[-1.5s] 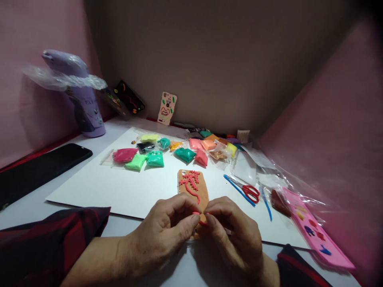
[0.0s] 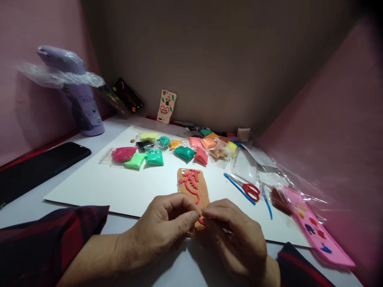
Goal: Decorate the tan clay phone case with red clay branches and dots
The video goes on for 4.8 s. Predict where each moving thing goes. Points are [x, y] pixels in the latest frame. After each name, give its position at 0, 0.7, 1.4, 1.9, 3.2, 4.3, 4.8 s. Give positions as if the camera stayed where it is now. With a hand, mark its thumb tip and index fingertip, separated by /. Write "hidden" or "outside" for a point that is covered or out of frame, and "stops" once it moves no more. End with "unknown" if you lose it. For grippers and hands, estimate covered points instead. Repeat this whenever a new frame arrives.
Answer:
right hand: [211, 222]/[202, 216] [208, 222]/[202, 217] [205, 225]/[200, 224] [215, 221]/[208, 228] [208, 223]/[201, 223] [208, 221]/[202, 220] [215, 222]/[204, 216]

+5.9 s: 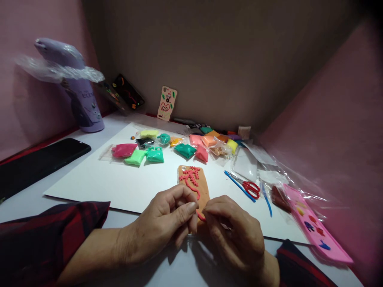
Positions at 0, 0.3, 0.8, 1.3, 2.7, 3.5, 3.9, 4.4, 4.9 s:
left hand: [202, 202]/[196, 212] [199, 198]/[193, 207] [197, 199]/[196, 213] [197, 200]/[196, 214] [198, 203]/[193, 212] [202, 208]/[197, 222] stops
right hand: [210, 220]/[205, 217] [208, 222]/[203, 223] [201, 218]/[194, 214] [199, 224]/[193, 219] [209, 220]/[206, 222] [207, 222]/[203, 221] [208, 221]/[200, 216] [208, 219]/[201, 215] [208, 223]/[202, 218]

